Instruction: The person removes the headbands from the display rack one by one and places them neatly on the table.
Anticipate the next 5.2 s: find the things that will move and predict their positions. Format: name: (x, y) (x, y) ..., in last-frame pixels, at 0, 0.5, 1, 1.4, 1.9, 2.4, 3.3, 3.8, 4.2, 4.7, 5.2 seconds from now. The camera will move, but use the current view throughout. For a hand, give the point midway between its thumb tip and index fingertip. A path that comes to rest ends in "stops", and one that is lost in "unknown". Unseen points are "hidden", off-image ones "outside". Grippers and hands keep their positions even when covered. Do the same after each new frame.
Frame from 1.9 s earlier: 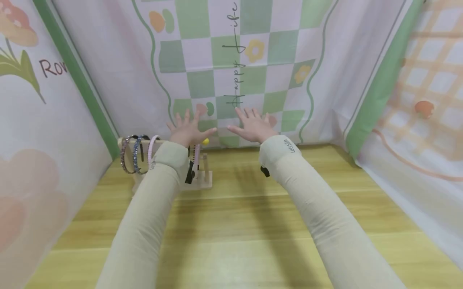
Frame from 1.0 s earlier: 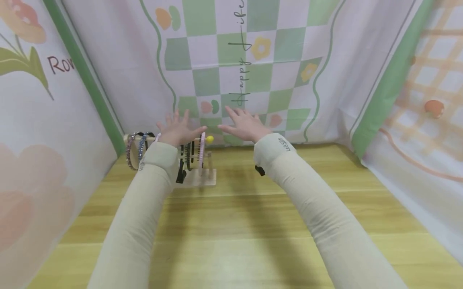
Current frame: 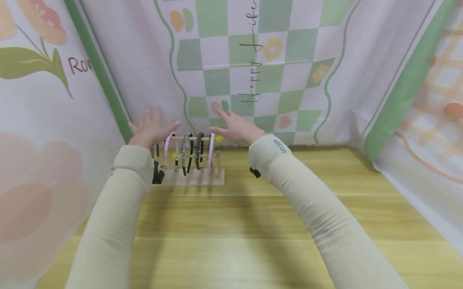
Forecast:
left hand: (178, 113) (160, 117) (148, 127) (147, 138) (147, 152) (152, 162) (162, 172) (165, 176) stops
right hand: (221, 117) (216, 120) (213, 122) (213, 126) (215, 131) (217, 135) (216, 138) (217, 139) stops

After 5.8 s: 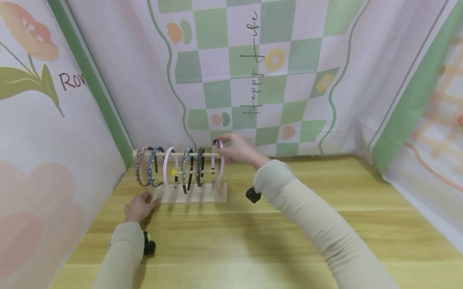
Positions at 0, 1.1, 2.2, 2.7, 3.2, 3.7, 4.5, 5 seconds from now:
pink toothed headband: (220, 160) (247, 147) (259, 174) (261, 175) (263, 177) (260, 179) stops
right hand: (226, 145) (266, 139) (278, 170) (279, 177) (276, 186) (272, 190) (270, 191) (269, 177)

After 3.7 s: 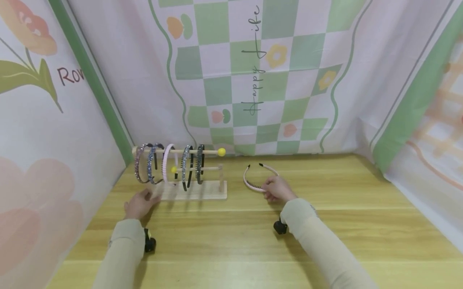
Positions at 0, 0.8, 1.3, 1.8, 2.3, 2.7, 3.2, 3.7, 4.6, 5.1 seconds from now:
right hand: (272, 188) (271, 189) (270, 175) (261, 155) (252, 141) (242, 135) (226, 135) (215, 142) (206, 152) (206, 151)

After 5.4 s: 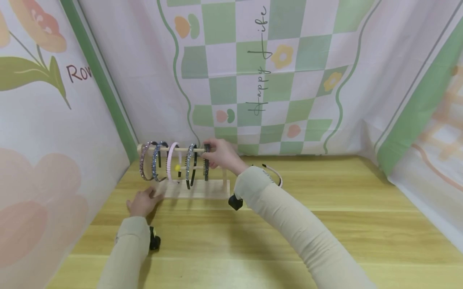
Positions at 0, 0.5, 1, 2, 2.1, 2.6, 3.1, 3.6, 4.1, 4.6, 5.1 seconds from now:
black toothed headband: (207, 162) (210, 158) (215, 154) (234, 144) (237, 143) (249, 141) (265, 139) (277, 140) (291, 148) (302, 159) (305, 165)
right hand: (212, 149) (217, 144) (224, 139) (246, 130) (249, 129) (264, 127) (282, 127) (295, 128) (311, 136) (323, 150) (326, 160)

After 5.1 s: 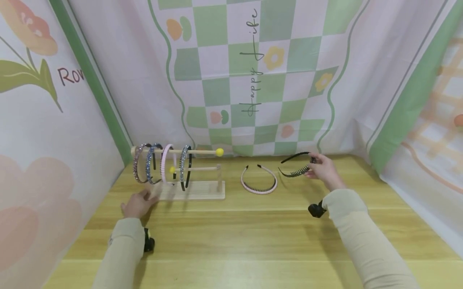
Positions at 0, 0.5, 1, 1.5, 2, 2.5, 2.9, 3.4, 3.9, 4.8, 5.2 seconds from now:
black toothed headband: (299, 165) (298, 170) (297, 176) (299, 178) stops
right hand: (319, 159) (319, 168) (319, 181) (318, 186) (316, 188) (316, 190) (317, 190) (318, 180) (310, 165) (284, 132) (269, 123)

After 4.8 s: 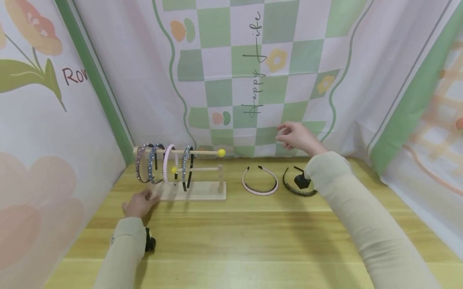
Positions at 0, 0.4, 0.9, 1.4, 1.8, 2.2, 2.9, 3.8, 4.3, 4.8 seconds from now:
right hand: (286, 133) (271, 125) (253, 121) (232, 122) (214, 128) (206, 135) (196, 147) (192, 155) (194, 153) (197, 148)

